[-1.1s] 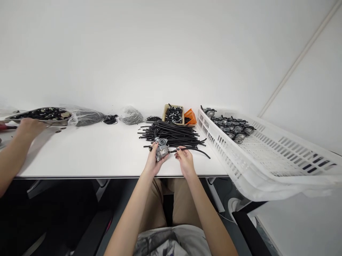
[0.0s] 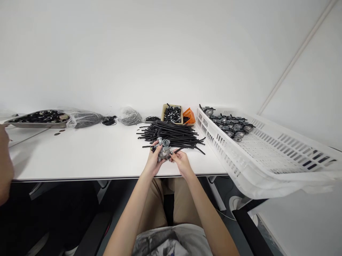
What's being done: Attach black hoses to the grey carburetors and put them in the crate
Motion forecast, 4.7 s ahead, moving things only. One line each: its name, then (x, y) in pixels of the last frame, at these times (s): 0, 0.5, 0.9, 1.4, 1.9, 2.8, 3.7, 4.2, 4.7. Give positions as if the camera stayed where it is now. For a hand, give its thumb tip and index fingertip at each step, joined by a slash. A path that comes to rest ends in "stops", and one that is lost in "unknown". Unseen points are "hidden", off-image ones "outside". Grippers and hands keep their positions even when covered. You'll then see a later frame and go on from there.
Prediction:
long black rubber hose: (188, 146) (191, 146) (191, 147) (194, 147) (198, 148) (197, 166) (191, 177) (177, 147) (175, 146)
right hand: (171, 151)/(172, 153) (177, 149)/(178, 154) (177, 148)/(178, 152) (174, 150)/(175, 154) (172, 152)/(174, 155) (171, 152)/(174, 157) (169, 154)/(172, 159) (171, 152)/(180, 143) (170, 152)/(178, 147)

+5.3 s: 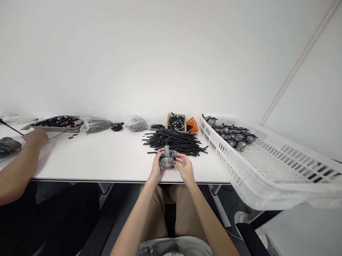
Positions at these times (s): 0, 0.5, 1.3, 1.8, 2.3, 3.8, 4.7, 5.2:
grey metal carburetor: (168, 159) (168, 160) (170, 162) (169, 166) (169, 162) (164, 154) (166, 155) (168, 158)
long black rubber hose: (175, 155) (173, 162) (173, 169) (173, 175) (168, 151) (171, 158) stops
left hand: (162, 152)/(165, 149) (160, 151)/(166, 150) (161, 152)/(166, 154) (163, 150)/(169, 155) (163, 152)/(169, 152) (165, 153)/(159, 147) (165, 153)/(160, 148) (169, 155)/(166, 148)
right hand: (173, 162)/(175, 156) (174, 165)/(179, 148) (175, 170)/(177, 148) (174, 173)/(173, 152) (176, 163)/(178, 148) (176, 162)/(174, 161) (174, 161)/(176, 154) (174, 161)/(176, 151)

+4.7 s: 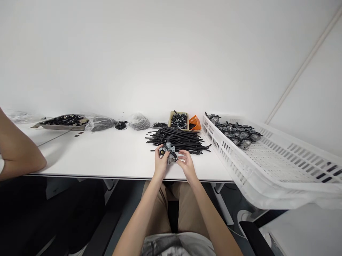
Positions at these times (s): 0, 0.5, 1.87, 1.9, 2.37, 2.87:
grey metal carburetor: (169, 153) (171, 155) (171, 161) stops
long black rubber hose: (174, 155) (174, 154) (170, 168) stops
left hand: (168, 151)/(163, 145) (172, 153)/(169, 146) (165, 149)/(178, 153) (165, 149)/(178, 153) (166, 150)/(176, 153) (168, 150)/(175, 152)
right hand: (177, 159)/(179, 152) (177, 159)/(179, 149) (175, 145)/(172, 143) (175, 146)/(172, 143) (175, 147)/(174, 145) (179, 147)/(176, 145)

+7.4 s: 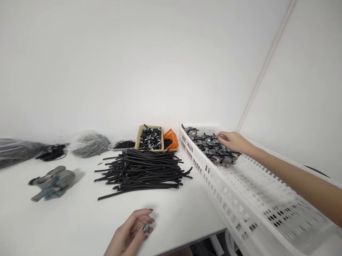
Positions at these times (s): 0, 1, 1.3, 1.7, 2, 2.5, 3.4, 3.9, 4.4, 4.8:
grey metal carburetor: (55, 183) (55, 183) (55, 183) (55, 183) (55, 183) (55, 183) (146, 210) (158, 211) (158, 213) (158, 215)
short black tube with metal cap: hidden hidden hidden (150, 185) (158, 226) (173, 215) (175, 209) (173, 199) (168, 201) (169, 205)
left hand: (146, 225)/(152, 215) (135, 228)/(147, 219) (136, 227)/(146, 219) (137, 225)/(144, 222) (64, 219)/(67, 217) (35, 205)/(28, 209) (150, 213)/(142, 193) (160, 233)/(154, 190) (157, 227)/(153, 190) (158, 232)/(155, 193)
right hand: (218, 138)/(216, 139) (153, 149)/(151, 149) (147, 146)/(145, 147) (144, 183)/(149, 185) (156, 215)/(159, 216) (172, 206)/(171, 207) (179, 200)/(178, 196) (172, 201)/(174, 190) (166, 208)/(162, 193) (167, 209)/(163, 201)

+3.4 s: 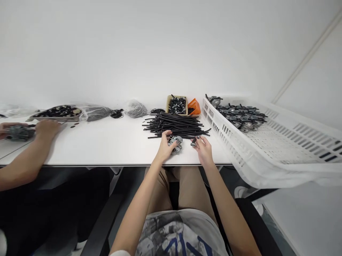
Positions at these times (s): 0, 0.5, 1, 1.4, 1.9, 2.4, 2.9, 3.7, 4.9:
grey metal carburetor: (175, 144) (183, 145) stops
short black tube with metal cap: (194, 142) (193, 137) (190, 137) stops
left hand: (179, 141)/(173, 133) (184, 150)/(181, 133) (183, 148)/(180, 133) (184, 149)/(181, 134) stops
right hand: (197, 136)/(197, 138) (193, 136)/(194, 133) (189, 138)/(186, 133) (189, 138)/(186, 137) stops

